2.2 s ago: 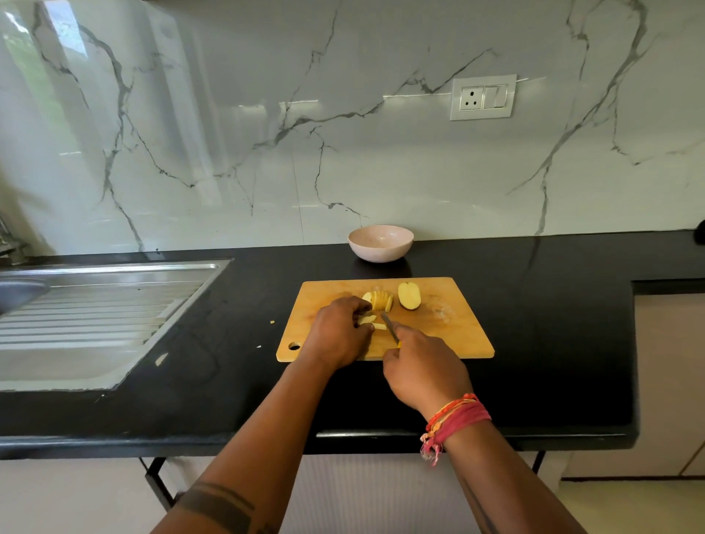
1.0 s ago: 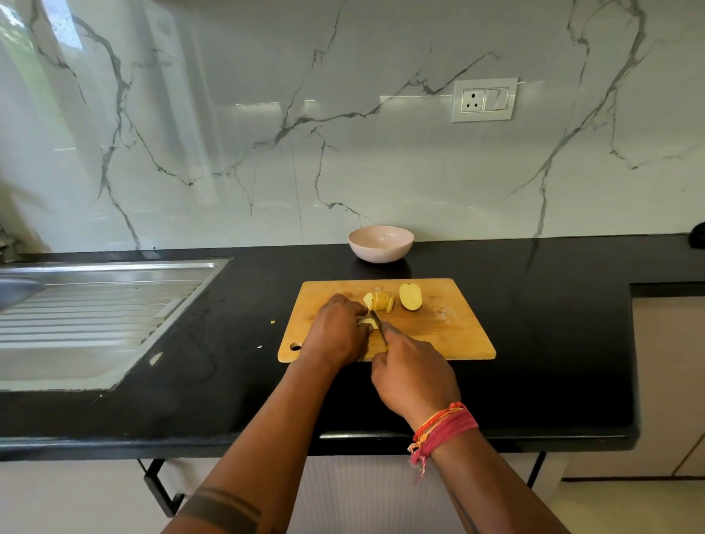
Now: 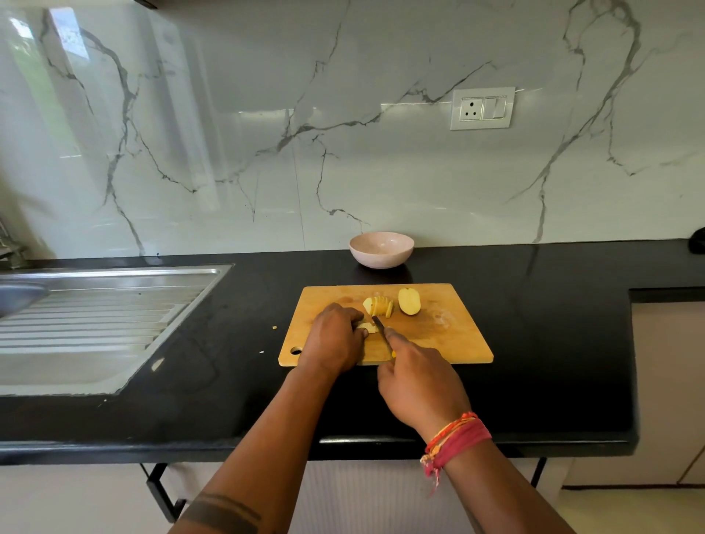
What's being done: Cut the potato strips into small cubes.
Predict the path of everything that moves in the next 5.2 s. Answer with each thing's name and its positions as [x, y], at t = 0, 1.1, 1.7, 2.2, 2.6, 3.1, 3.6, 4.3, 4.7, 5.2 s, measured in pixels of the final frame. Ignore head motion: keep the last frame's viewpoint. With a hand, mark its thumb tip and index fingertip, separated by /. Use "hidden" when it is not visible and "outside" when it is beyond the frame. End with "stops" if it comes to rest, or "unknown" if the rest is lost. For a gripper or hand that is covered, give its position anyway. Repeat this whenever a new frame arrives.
small knife with yellow handle: [384, 335] [380, 336] [363, 332] [387, 331] [350, 326] [378, 310] [393, 310] [385, 325] [384, 329] [378, 328]
bunch of potato strips: [367, 328] [362, 326] [364, 322] [363, 324] [342, 320] [332, 319] [320, 318] stops
bunch of potato strips: hidden hidden hidden hidden hidden [365, 305] [375, 303] [374, 325] stops
left hand: [364, 327]/[361, 311] [363, 327]/[358, 312] [353, 322]/[356, 319] [350, 316]/[349, 315] [321, 313]/[333, 305] [349, 299]/[356, 290] [377, 310]/[373, 292] [366, 320]/[366, 313] [370, 320]/[371, 312] [366, 321]/[373, 316]
right hand: [383, 353]/[383, 315] [380, 352]/[378, 317] [365, 344]/[360, 336] [383, 353]/[384, 312] [342, 347]/[347, 324] [379, 322]/[378, 293] [391, 315]/[394, 289] [386, 344]/[383, 306] [383, 341]/[378, 310] [377, 335]/[367, 311]

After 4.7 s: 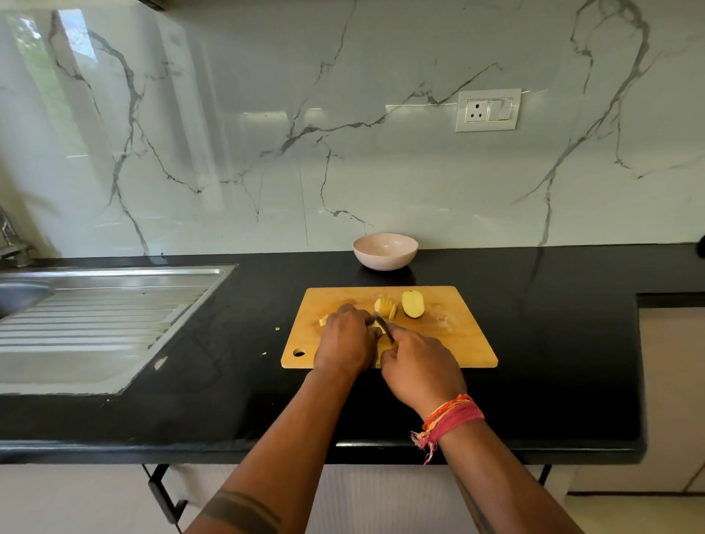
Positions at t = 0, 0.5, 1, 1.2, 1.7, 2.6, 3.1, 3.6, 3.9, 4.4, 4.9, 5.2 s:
small knife with yellow handle: [387, 331] [382, 330] [390, 340] [394, 345] [375, 334] [407, 330] [402, 334] [394, 335] [380, 328] [391, 341] [374, 334] [383, 340]
right hand: [386, 344]/[381, 313] [380, 338]/[370, 313] [395, 366]/[391, 329] [397, 364]/[393, 327] [377, 345]/[370, 321] [408, 345]/[403, 311] [402, 349]/[398, 316] [393, 347]/[390, 315] [381, 344]/[373, 324] [394, 361]/[391, 323] [378, 348]/[369, 331] [387, 362]/[382, 330]

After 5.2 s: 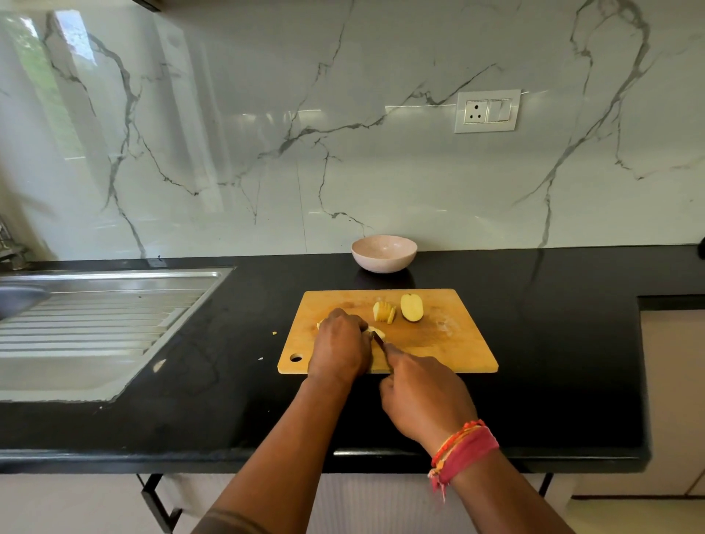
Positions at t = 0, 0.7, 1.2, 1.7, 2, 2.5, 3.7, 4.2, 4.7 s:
small knife with yellow handle: [381, 345] [367, 342] [383, 350] [361, 337] [363, 326] [359, 331] [403, 311] [400, 315] [382, 341]
bunch of potato strips: [376, 333] [375, 332] [373, 332] [349, 330] [344, 334] [342, 334] hidden hidden hidden
bunch of potato strips: hidden hidden hidden hidden hidden hidden hidden [373, 305] [371, 337]
left hand: [365, 325]/[365, 316] [354, 328]/[358, 326] [358, 327]/[357, 323] [329, 322]/[341, 312] [326, 321]/[339, 309] [324, 320]/[337, 307] [377, 310]/[376, 294] [367, 308]/[369, 295] [367, 331]/[367, 323]
right hand: [385, 367]/[380, 334] [371, 356]/[364, 332] [391, 365]/[383, 330] [355, 357]/[354, 334] [362, 351]/[360, 314] [360, 349]/[357, 317] [404, 317]/[406, 293] [398, 332]/[398, 298] [382, 359]/[382, 324]

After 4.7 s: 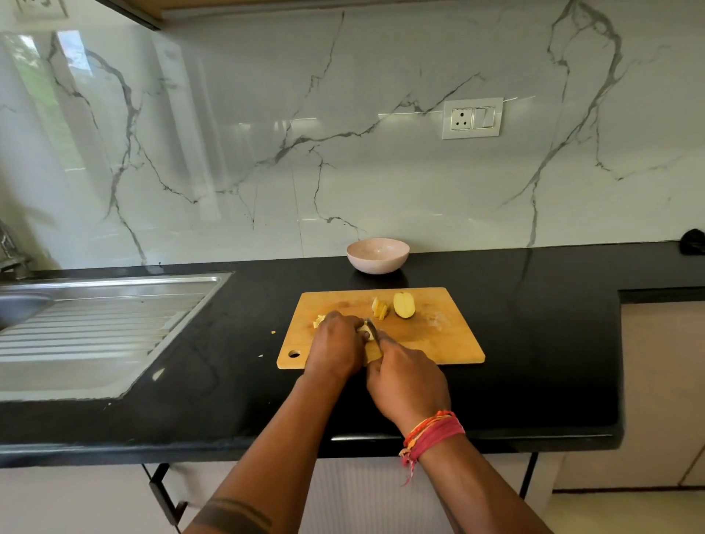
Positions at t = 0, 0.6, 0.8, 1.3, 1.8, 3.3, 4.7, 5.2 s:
small knife with yellow handle: [374, 335] [364, 334] [365, 337] [369, 339] [367, 343] [371, 332] [373, 335] [360, 337]
right hand: [375, 352]/[375, 319] [366, 349]/[360, 321] [369, 354]/[363, 332] [369, 360]/[369, 323] [369, 367]/[367, 334] [372, 349]/[366, 328] [374, 357]/[372, 321] [364, 352]/[357, 335]

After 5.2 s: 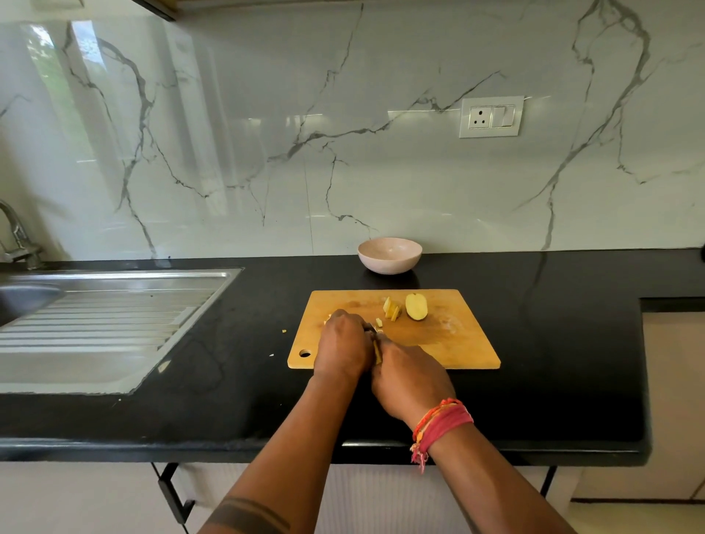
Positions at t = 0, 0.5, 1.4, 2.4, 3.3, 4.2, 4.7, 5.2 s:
small knife with yellow handle: [374, 340] [395, 343] [401, 309] [410, 309] [409, 337] [393, 339] [405, 355] [392, 343]
left hand: [364, 328]/[369, 329] [359, 322]/[363, 315] [364, 303]/[374, 292] [387, 302]/[386, 294] [384, 340]/[391, 325] [387, 338]/[391, 330] [388, 336]/[383, 322] [381, 337]/[387, 335]
right hand: [379, 356]/[371, 338] [393, 361]/[395, 323] [402, 325]/[404, 298] [410, 320]/[414, 292] [409, 354]/[409, 321] [396, 358]/[397, 324] [405, 383]/[409, 341] [391, 359]/[390, 328]

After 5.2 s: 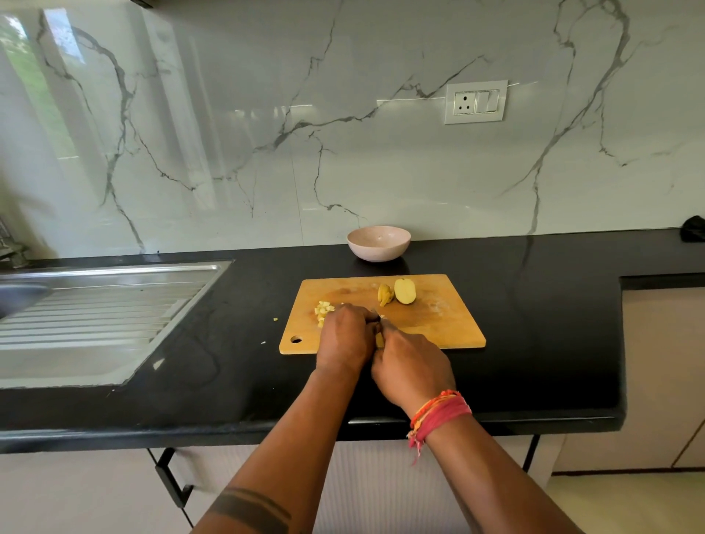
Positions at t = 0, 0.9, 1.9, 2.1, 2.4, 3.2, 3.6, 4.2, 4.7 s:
small knife with yellow handle: [380, 326] [379, 329] [405, 326] [392, 325] [391, 323] [390, 332] [377, 319] [387, 325] [369, 324]
left hand: [370, 321]/[376, 319] [366, 319]/[372, 319] [371, 320]/[377, 302] [371, 319]/[375, 303] [376, 317]/[374, 305] [374, 315]/[371, 302] [368, 316]/[372, 307] [366, 317]/[363, 302] [361, 313]/[365, 310]
right hand: [379, 341]/[378, 312] [379, 343]/[374, 319] [401, 337]/[400, 307] [393, 340]/[391, 309] [392, 338]/[391, 305] [393, 357]/[394, 318] [376, 340]/[375, 309] [390, 350]/[389, 311] [374, 341]/[370, 315]

